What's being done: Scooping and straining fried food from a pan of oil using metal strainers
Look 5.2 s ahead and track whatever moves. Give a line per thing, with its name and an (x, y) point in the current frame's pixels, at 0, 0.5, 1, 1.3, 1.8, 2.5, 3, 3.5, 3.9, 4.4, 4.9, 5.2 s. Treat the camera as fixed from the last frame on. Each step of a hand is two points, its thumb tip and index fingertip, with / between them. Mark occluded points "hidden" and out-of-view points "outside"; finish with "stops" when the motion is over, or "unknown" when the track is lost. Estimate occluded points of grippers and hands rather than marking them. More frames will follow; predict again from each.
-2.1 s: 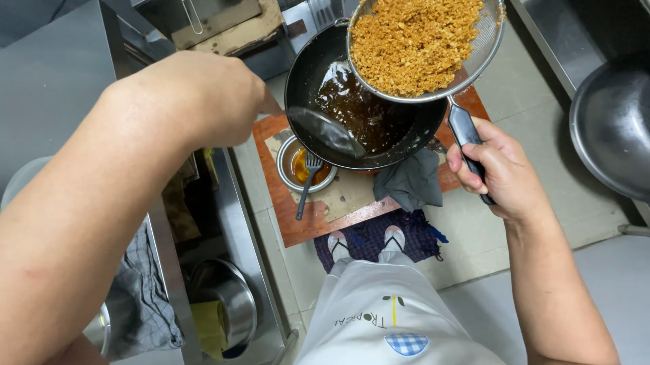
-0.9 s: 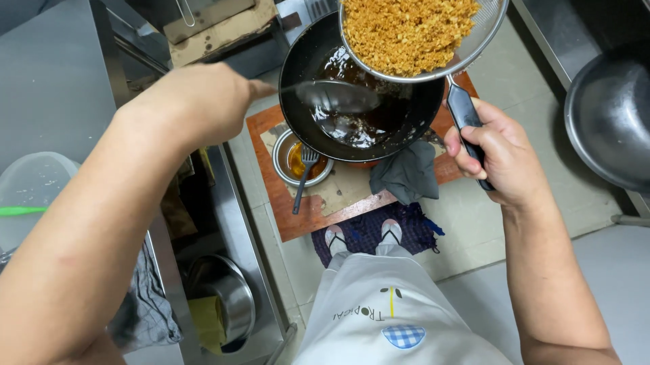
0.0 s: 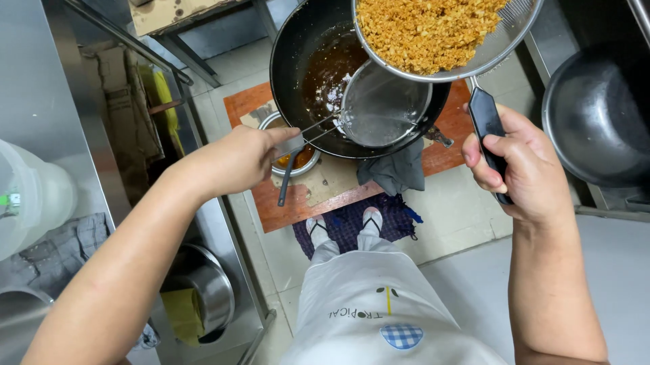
large black-handled strainer of fried crumbs: (445, 26) (442, 23) (451, 26) (452, 27) (450, 25) (456, 20) (468, 11) outside outside outside outside (455, 0)
fine-mesh metal skimmer: (384, 104) (364, 69) (385, 83) (383, 97) (380, 92) (388, 92) (398, 90) (312, 22) (322, 22) (366, 55) (345, 49) (324, 14)
left hand: (260, 157)/(297, 131) (273, 150)/(299, 111) (290, 179)/(316, 134) (304, 185)/(318, 156) (307, 184)/(319, 152) (317, 184)/(329, 152) (329, 185)/(339, 153) (255, 157)/(262, 107) (265, 137)/(274, 97) (286, 124)/(316, 86) (249, 122)/(279, 86) (220, 85)/(253, 44)
right hand: (490, 144)/(468, 120) (485, 141)/(467, 122) (492, 143)/(473, 119) (495, 145)/(475, 123) (494, 145)/(472, 121) (500, 144)/(474, 113) (514, 143)/(488, 109) (501, 134)/(491, 125) (501, 140)/(487, 125) (502, 143)/(485, 125) (501, 145)/(478, 117) (497, 146)/(478, 127)

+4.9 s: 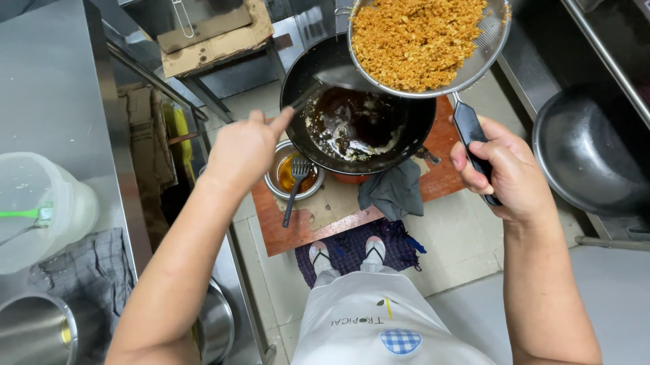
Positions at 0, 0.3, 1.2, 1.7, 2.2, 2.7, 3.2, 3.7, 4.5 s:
large black-handled strainer of fried crumbs: (429, 35) (426, 38) (428, 52) (442, 53) (403, 94) (361, 128) (360, 126) (387, 90) (431, 43)
fine-mesh metal skimmer: (343, 78) (327, 52) (348, 128) (365, 99) (345, 56) (381, 82) (385, 78) (317, 49) (368, 101)
left hand: (262, 137)/(288, 108) (239, 108)/(268, 76) (255, 145)/(278, 134) (312, 176)/(320, 160) (289, 193)/(293, 163) (325, 202)/(332, 178) (324, 201)/(333, 178) (282, 170)/(282, 140) (333, 165)/(335, 151)
right hand: (474, 150)/(454, 128) (472, 151)/(455, 136) (468, 162)/(449, 147) (472, 164)/(456, 146) (424, 176)/(415, 154) (397, 185)/(386, 165) (396, 185)/(385, 164) (421, 174)/(408, 152) (469, 152)/(454, 122)

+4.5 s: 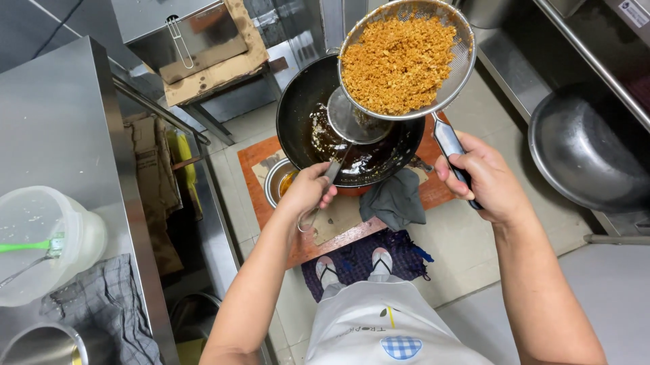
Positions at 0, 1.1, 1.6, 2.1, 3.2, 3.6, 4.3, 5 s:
large black-handled strainer of fried crumbs: (407, 61) (403, 75) (401, 83) (405, 78) (404, 79) (404, 78) (400, 83) (405, 86)
fine-mesh metal skimmer: (357, 117) (314, 96) (347, 146) (364, 131) (331, 106) (353, 119) (312, 79) (353, 147)
left hand: (329, 179)/(330, 166) (232, 156)/(252, 129) (270, 186)/(284, 176) (314, 185)/(320, 168) (310, 171)/(312, 157) (328, 178)/(328, 164) (228, 148)/(258, 112) (276, 180)/(293, 169)
right hand: (452, 158)/(437, 131) (449, 172)/(433, 147) (448, 178)/(430, 153) (452, 177)/(435, 152) (451, 178)/(435, 154) (450, 177)/(433, 152) (447, 180)/(431, 170) (451, 181)/(433, 170)

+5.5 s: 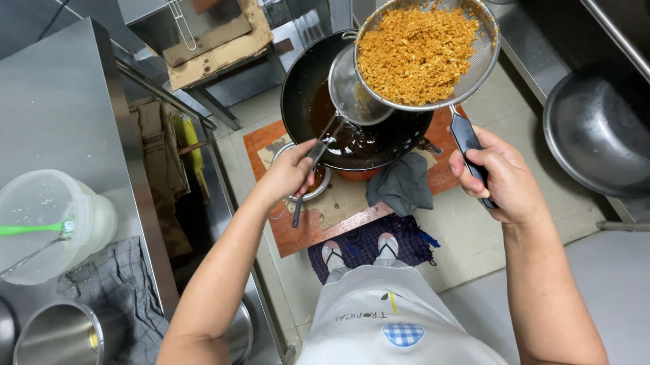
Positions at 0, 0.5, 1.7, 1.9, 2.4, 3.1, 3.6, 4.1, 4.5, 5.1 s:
large black-handled strainer of fried crumbs: (427, 53) (427, 49) (418, 55) (419, 57) (419, 63) (423, 81) (395, 102) (361, 121) (362, 122) (390, 80)
fine-mesh metal skimmer: (356, 91) (313, 57) (337, 53) (323, 45) (328, 110) (336, 100) (373, 80) (372, 84) (377, 73) (304, 68)
left hand: (310, 160)/(317, 139) (262, 155)/(269, 117) (294, 148)/(299, 119) (262, 144)/(272, 99) (240, 152)/(266, 134) (285, 186)/(291, 174) (317, 198)/(319, 172) (326, 194)/(330, 172) (325, 195)/(330, 171) (280, 161)/(283, 145)
right hand: (469, 157)/(450, 141) (468, 155)/(453, 145) (463, 160)/(451, 153) (463, 162)/(450, 156) (463, 165)/(444, 147) (451, 169)/(440, 148) (412, 177)/(404, 155) (396, 178)/(386, 157) (397, 179)/(386, 157) (435, 159)/(422, 141)

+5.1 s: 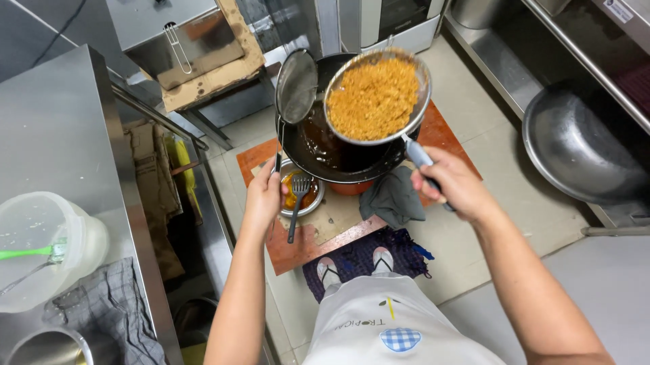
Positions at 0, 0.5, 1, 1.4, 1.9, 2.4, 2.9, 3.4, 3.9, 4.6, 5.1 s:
large black-handled strainer of fried crumbs: (378, 97) (393, 42) (402, 49) (399, 61) (402, 65) (400, 77) (384, 83) (384, 70) (384, 64) (382, 61) (380, 68)
fine-mesh metal skimmer: (297, 87) (345, 95) (367, 140) (334, 140) (324, 90) (368, 128) (342, 143) (371, 140) (361, 140) (352, 135) (352, 137)
left hand: (275, 175)/(278, 160) (315, 157)/(317, 142) (297, 196)/(311, 175) (258, 199)/(283, 173) (304, 157)/(303, 139) (299, 192)/(322, 165) (233, 199)/(265, 167) (268, 193)/(296, 169) (249, 199)/(285, 173) stops
right hand: (424, 169)/(410, 153) (464, 127)/(453, 134) (470, 144)/(458, 151) (468, 157)/(456, 166) (474, 161)/(459, 168) (469, 163)/(457, 177) (452, 157)/(441, 165) (451, 137)/(436, 140) (445, 130)/(430, 132) (444, 130)/(425, 132) (440, 134)/(418, 130)

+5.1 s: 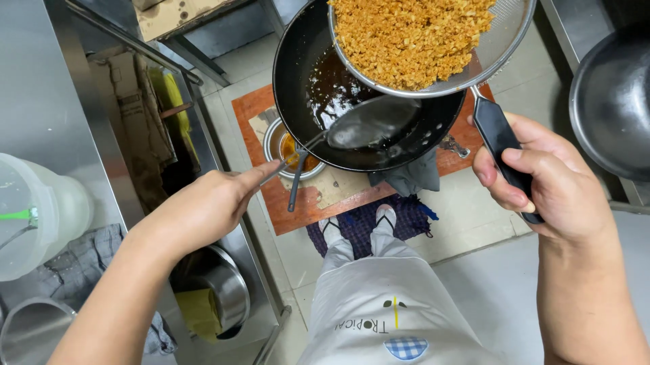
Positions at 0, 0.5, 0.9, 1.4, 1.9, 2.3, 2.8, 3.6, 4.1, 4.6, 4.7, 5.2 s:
large black-handled strainer of fried crumbs: (431, 31) (436, 31) (442, 32) (447, 38) (469, 24) (460, 27) (463, 16) (485, 11) (471, 25) (471, 45) (471, 50) (473, 56)
fine-mesh metal skimmer: (373, 122) (363, 112) (347, 115) (339, 126) (311, 25) (314, 49) (305, 27) (392, 85) (337, 35) (316, 69) (324, 87) (380, 118)
left hand: (234, 199)/(278, 162) (228, 204)/(277, 157) (185, 206)/(242, 155) (177, 171)/(261, 130) (218, 147)/(245, 93) (242, 169)/(263, 115) (252, 159)/(262, 107) (334, 164)/(344, 143) (289, 155)/(289, 117) (225, 164)/(254, 123) (241, 163)/(258, 135) (300, 182)/(310, 155)
right hand: (508, 153)/(471, 132) (513, 161)/(476, 143) (521, 165)/(487, 144) (520, 177)/(484, 147) (536, 177)/(499, 146) (526, 185)/(498, 173) (528, 183)/(493, 160) (545, 190)/(506, 158) (536, 191)/(498, 167) (534, 201)/(509, 197) (536, 207)/(512, 200) (542, 218)/(503, 189)

